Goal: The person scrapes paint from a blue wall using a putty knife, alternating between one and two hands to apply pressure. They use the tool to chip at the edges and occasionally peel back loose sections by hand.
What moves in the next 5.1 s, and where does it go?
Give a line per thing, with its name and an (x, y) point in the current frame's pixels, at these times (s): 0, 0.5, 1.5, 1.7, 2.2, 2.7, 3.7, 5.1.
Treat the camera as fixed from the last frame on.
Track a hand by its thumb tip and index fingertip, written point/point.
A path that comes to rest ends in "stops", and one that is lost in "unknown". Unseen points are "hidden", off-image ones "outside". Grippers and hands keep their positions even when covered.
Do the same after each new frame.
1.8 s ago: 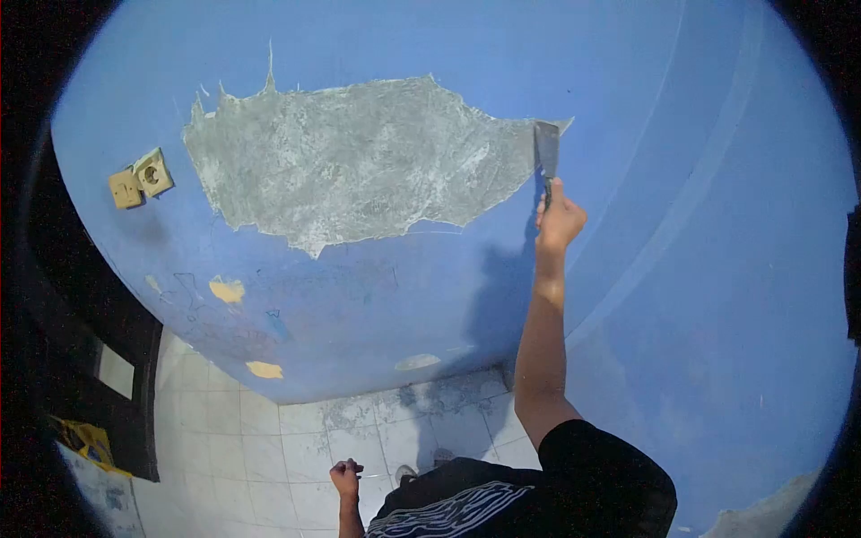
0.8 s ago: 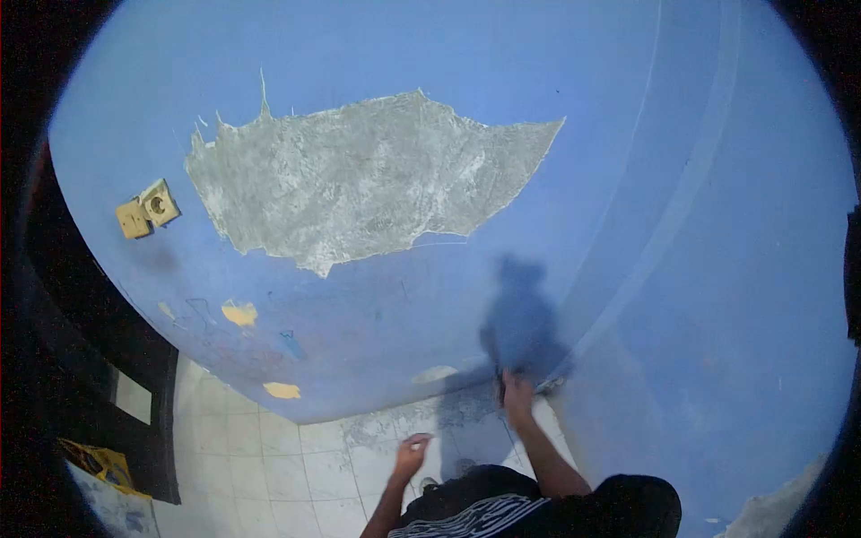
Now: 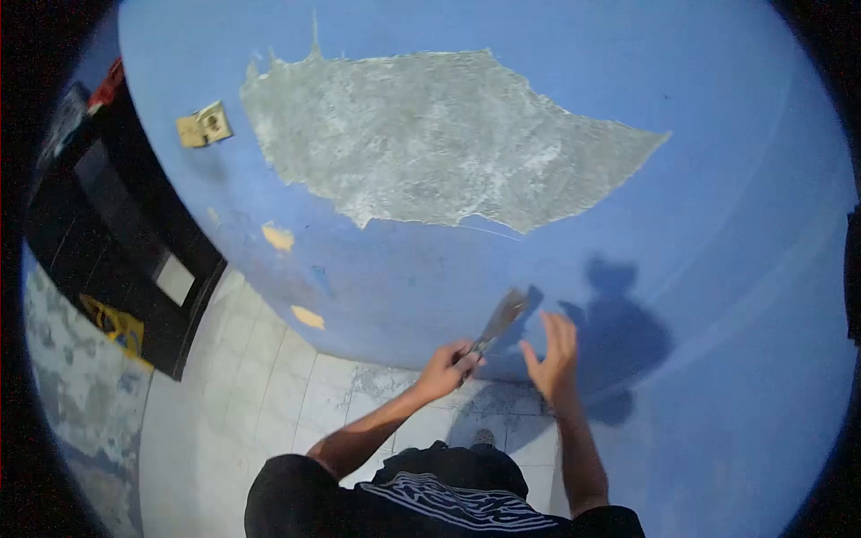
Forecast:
metal putty knife with dark handle: (490, 332) (561, 202) (554, 170) (553, 165) (559, 170) (542, 153) (554, 166) (561, 142)
left hand: (476, 356)/(481, 358) (555, 238)/(550, 217) (544, 183)/(543, 171) (541, 183)/(543, 167) (549, 187)/(551, 175) (529, 168)/(534, 154) (540, 183)/(544, 173) (546, 159)/(549, 149)
right hand: (525, 344)/(540, 317) (549, 212)/(549, 198) (548, 176)/(555, 163) (542, 168)/(553, 158) (550, 177)/(558, 163) (532, 154)/(543, 147) (535, 160)/(554, 154) (535, 140)/(564, 137)

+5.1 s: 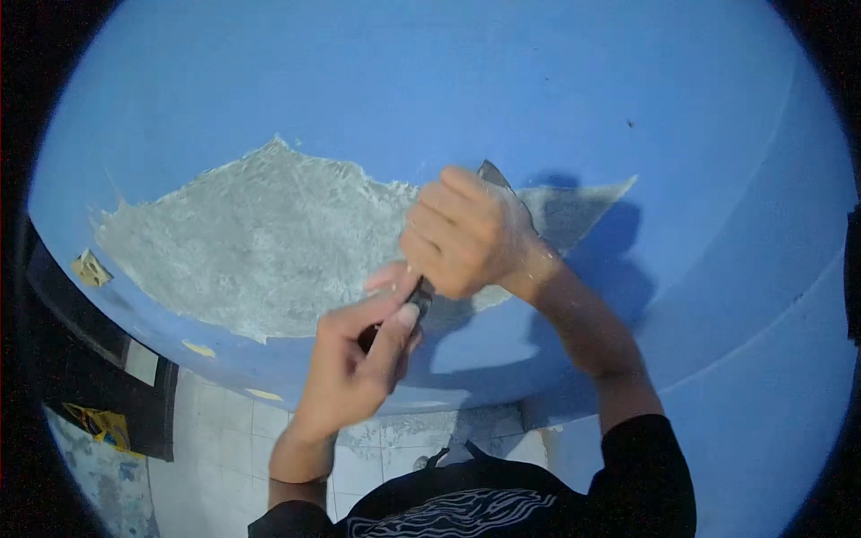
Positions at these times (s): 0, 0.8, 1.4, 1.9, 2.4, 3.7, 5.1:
metal putty knife with dark handle: (440, 260) (435, 299) (416, 328) (418, 324) (476, 309) (531, 318) (561, 300)
left hand: (411, 313)/(422, 276) (422, 341)/(430, 306) (387, 347)/(415, 340) (405, 347)/(415, 307) (455, 348)/(455, 298) (535, 253)/(544, 262) (556, 211)/(587, 249)
right hand: (398, 262)/(444, 249) outside outside outside (501, 537)/outside (543, 376)/(523, 374) (566, 335)/(549, 359)

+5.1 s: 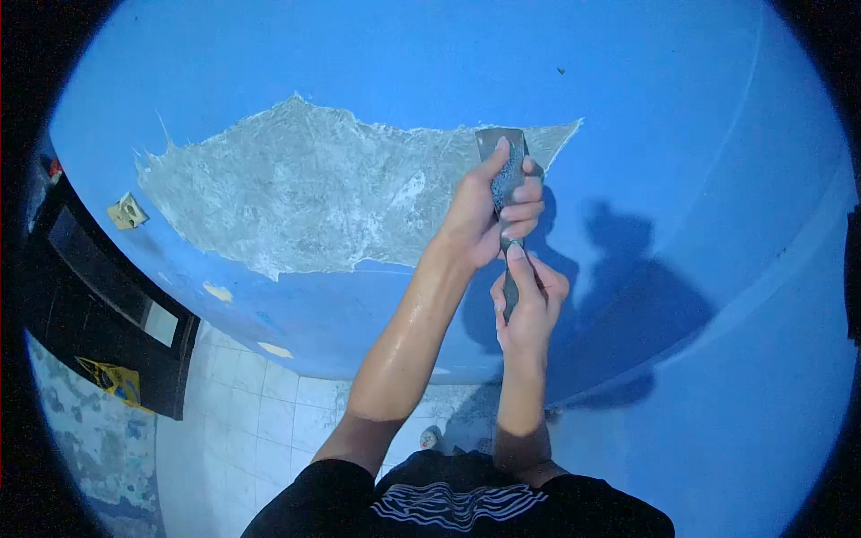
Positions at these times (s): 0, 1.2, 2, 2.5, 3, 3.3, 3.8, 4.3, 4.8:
metal putty knife with dark handle: (507, 215) (552, 208) (577, 200) (586, 195) (577, 192) (562, 185) (569, 185) (573, 187) (576, 184)
left hand: (502, 142)/(528, 171) (530, 137)/(551, 172) (537, 134)/(566, 167) (533, 132)/(559, 163) (523, 131)/(550, 162) (508, 127)/(538, 157) (503, 123)/(530, 156) (522, 126)/(540, 157) (509, 123)/(538, 150)
right hand: (515, 248)/(501, 271) (569, 241)/(565, 272) (603, 229)/(613, 255) (609, 218)/(618, 238) (605, 212)/(609, 225) (601, 205)/(611, 215) (597, 204)/(608, 218) (608, 203)/(621, 215) (593, 210)/(608, 218)

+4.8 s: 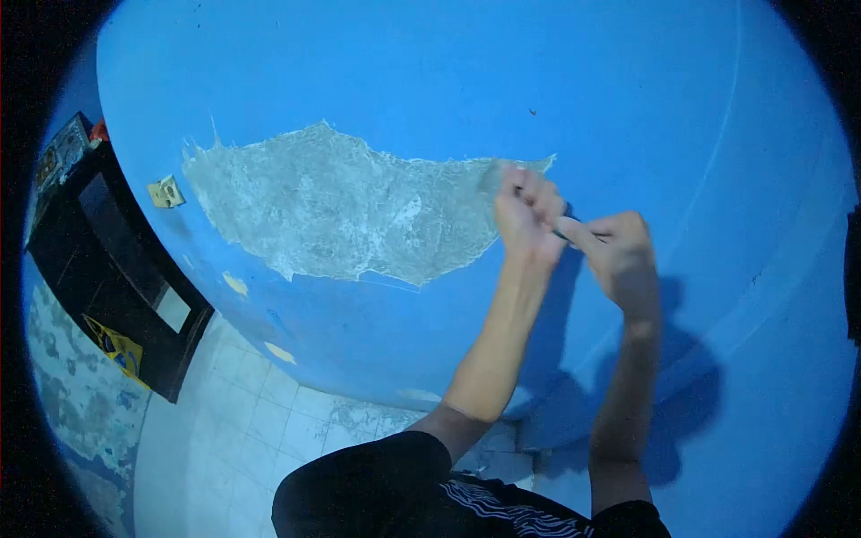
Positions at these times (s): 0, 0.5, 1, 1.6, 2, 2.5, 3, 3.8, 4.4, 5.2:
metal putty knife with dark handle: (541, 210) (528, 209) (525, 205) (530, 204) (552, 207) (469, 270) (397, 432) (395, 274) (379, 288) (407, 269)
left hand: (487, 158)/(508, 180) (475, 159)/(494, 185) (480, 159)/(497, 184) (475, 154)/(490, 179) (507, 159)/(521, 183) (437, 262)/(467, 251) outside (332, 460)/(330, 462) (317, 486)/(317, 487) (321, 469)/(321, 473)
right hand: (555, 234)/(572, 242) (541, 224)/(564, 228) (552, 222)/(578, 240) (543, 221)/(569, 237) (573, 218)/(601, 224) (489, 283)/(511, 305) (412, 441)/(414, 446) (389, 293)/(382, 300) (380, 291)/(373, 301) (413, 282)/(405, 297)

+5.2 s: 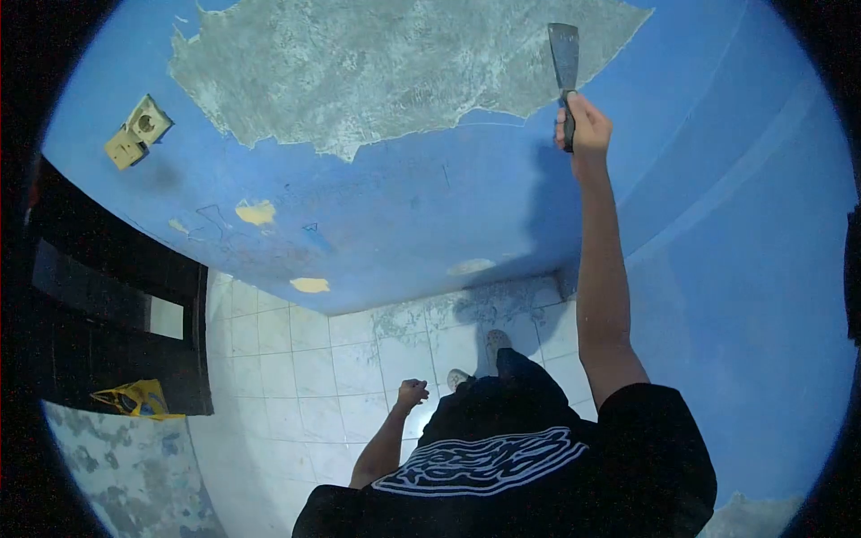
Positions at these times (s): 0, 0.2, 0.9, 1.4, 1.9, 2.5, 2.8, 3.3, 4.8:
metal putty knife with dark handle: (566, 85) (541, 160) (500, 286) (528, 82) (547, 50) (535, 47) (539, 40) (549, 19) (510, 21)
left hand: (426, 382)/(426, 387) (422, 387)/(424, 391) (487, 305)/(493, 309) (521, 107)/(512, 91) (550, 67)/(546, 67) (537, 70)/(533, 74) (540, 67)/(532, 68) (546, 42)/(540, 47) (506, 43)/(502, 81)
right hand: (576, 96)/(565, 114) (545, 172)/(539, 188) (492, 304)/(487, 303) (532, 72)/(535, 58) (517, 46)/(545, 49) (502, 46)/(535, 45) (499, 41)/(535, 40) (510, 17)/(548, 15) (476, 43)/(520, 31)

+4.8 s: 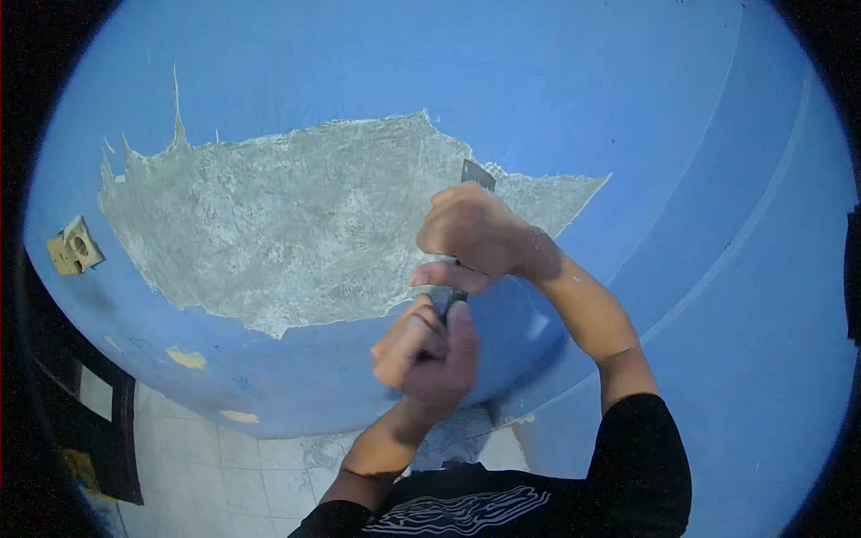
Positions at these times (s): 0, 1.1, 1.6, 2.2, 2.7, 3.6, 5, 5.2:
metal putty knife with dark handle: (453, 256) (511, 339) (549, 290) (575, 259) (561, 251) (571, 242) (580, 238) (583, 242)
left hand: (445, 301)/(436, 352) (513, 360)/(519, 367) (545, 256)/(534, 256) (609, 242)/(601, 226) (598, 261)/(563, 241) (602, 238)/(575, 233) (603, 221)/(583, 227) (605, 219)/(584, 227)
right hand: (411, 283)/(463, 253) (530, 368)/(527, 362) (555, 322)/(536, 318) (571, 287)/(556, 290) (564, 281)/(549, 277) (579, 272)/(572, 289) (592, 260)/(584, 271) (593, 261)/(586, 277)

